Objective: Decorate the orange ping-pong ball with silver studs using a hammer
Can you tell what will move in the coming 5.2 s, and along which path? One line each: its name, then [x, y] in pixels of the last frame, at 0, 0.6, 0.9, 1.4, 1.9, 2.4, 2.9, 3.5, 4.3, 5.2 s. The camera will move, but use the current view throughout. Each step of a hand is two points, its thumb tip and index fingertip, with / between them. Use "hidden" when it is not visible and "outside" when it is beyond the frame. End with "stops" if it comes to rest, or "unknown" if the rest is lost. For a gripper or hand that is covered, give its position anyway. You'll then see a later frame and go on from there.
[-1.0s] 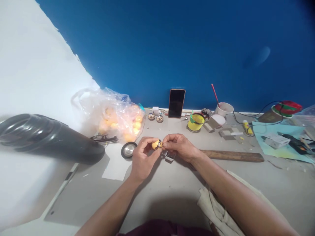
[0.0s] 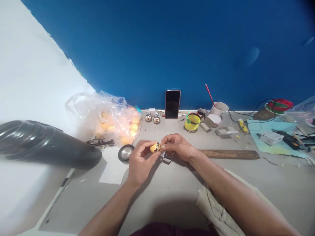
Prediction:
orange ping-pong ball with silver studs: [155, 147] [157, 150] [159, 148] [153, 149] [155, 151] [156, 151] [155, 148] [148, 153] [152, 151] [154, 147]
left hand: [160, 150]/[156, 144] [162, 153]/[158, 145] [163, 153]/[159, 145] [154, 148]/[154, 144] [157, 147]/[156, 145] [158, 148]/[157, 146] [158, 150]/[157, 144] [158, 149]/[157, 154] [157, 153]/[157, 143] [160, 151]/[157, 141]
right hand: [160, 148]/[161, 148] [161, 150]/[162, 149] [163, 148]/[165, 146] [167, 135]/[172, 138] [173, 148]/[172, 149] [170, 149]/[170, 150] [168, 148]/[167, 149] [162, 149]/[161, 151] [163, 142]/[164, 143] [161, 148]/[161, 146]

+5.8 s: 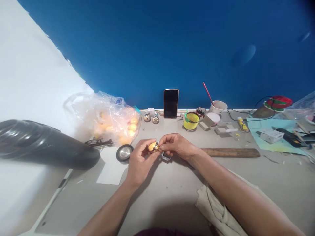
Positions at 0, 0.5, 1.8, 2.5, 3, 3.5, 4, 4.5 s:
left hand: [159, 150]/[156, 142] [159, 151]/[156, 142] [159, 152]/[156, 143] [160, 151]/[157, 143] [158, 151]/[154, 143] [161, 152]/[155, 143] [158, 150]/[159, 145] [154, 146]/[156, 142]
right hand: [159, 149]/[159, 147] [159, 148]/[159, 147] [160, 149]/[159, 148] [160, 150]/[159, 149] [157, 149]/[158, 148] [157, 149]/[160, 146] [161, 144]/[163, 146] [166, 139]/[169, 141]

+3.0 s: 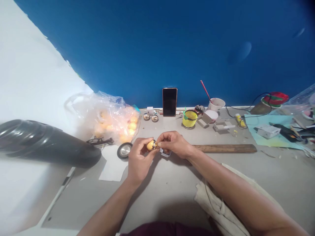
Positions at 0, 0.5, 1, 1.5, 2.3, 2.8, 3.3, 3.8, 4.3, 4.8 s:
left hand: [157, 148]/[153, 141] [160, 149]/[154, 141] [157, 147]/[158, 143] [153, 143]/[155, 139] [154, 142]/[156, 140] [150, 139]/[155, 139] [159, 146]/[154, 137] [159, 148]/[156, 139] stops
right hand: [156, 146]/[157, 145] [156, 146]/[159, 143] [159, 141]/[162, 143] [165, 136]/[168, 138] [169, 145]/[169, 146] [167, 145]/[168, 146] [159, 145]/[161, 146] [159, 146]/[160, 147] [160, 147]/[160, 147] [161, 146]/[163, 148]

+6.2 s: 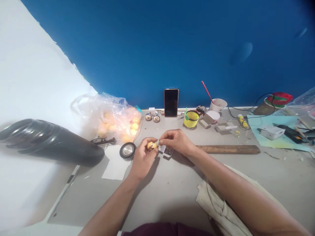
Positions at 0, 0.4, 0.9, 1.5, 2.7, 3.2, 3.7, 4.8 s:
claw hammer with wooden handle: [220, 149] [220, 149] [220, 149] [220, 149] [220, 149] [221, 149] [198, 132] hidden
left hand: [157, 147]/[156, 142] [157, 146]/[154, 138] [158, 147]/[155, 139] [156, 148]/[156, 140] [161, 148]/[158, 140] [158, 147]/[155, 137] [157, 145]/[153, 136] [155, 143]/[152, 137]
right hand: [159, 143]/[160, 143] [160, 141]/[161, 141] [159, 143]/[160, 143] [159, 144]/[159, 145] [160, 142]/[162, 143] [191, 155]/[190, 146] [187, 140]/[180, 136] unknown

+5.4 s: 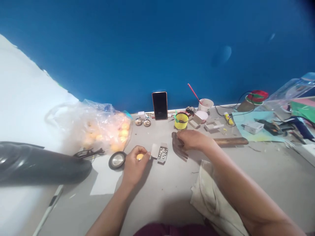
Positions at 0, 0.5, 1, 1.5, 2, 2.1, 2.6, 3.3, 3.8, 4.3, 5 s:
orange ping-pong ball with silver studs: [140, 157] [145, 154] [149, 151] [154, 149] [146, 158] [146, 157] [146, 149] [148, 149] [150, 148] [148, 150] [150, 153]
claw hammer with wooden handle: [209, 142] [208, 145] [209, 143] [209, 144] [203, 144] stops
small silver stud: hidden hidden hidden hidden hidden hidden [155, 144] [193, 101] [187, 37] [155, 148] [155, 152]
left hand: [149, 153]/[145, 156] [162, 153]/[162, 157] [161, 152]/[161, 156] [160, 148]/[160, 153] [153, 146]/[152, 151] [149, 144]/[152, 149] [151, 151]/[148, 143] [152, 151]/[148, 143] [155, 152]/[150, 144] [155, 153]/[148, 144] [155, 156]/[151, 148]
right hand: [186, 148]/[181, 144] [182, 149]/[181, 143] [182, 149]/[180, 143] [180, 146]/[179, 141] [154, 147]/[151, 149] [154, 146]/[153, 148] [155, 144]/[156, 145] [189, 101]/[187, 103] [184, 48]/[179, 53] [155, 149]/[156, 148] [154, 153]/[157, 154]

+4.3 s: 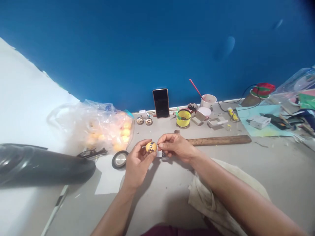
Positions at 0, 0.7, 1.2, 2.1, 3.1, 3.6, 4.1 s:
small silver stud: [158, 146] [159, 150] stops
left hand: [158, 151]/[151, 142] [158, 154]/[154, 146] [158, 154]/[154, 147] stops
right hand: [158, 146]/[159, 146] [158, 151]/[160, 151] stops

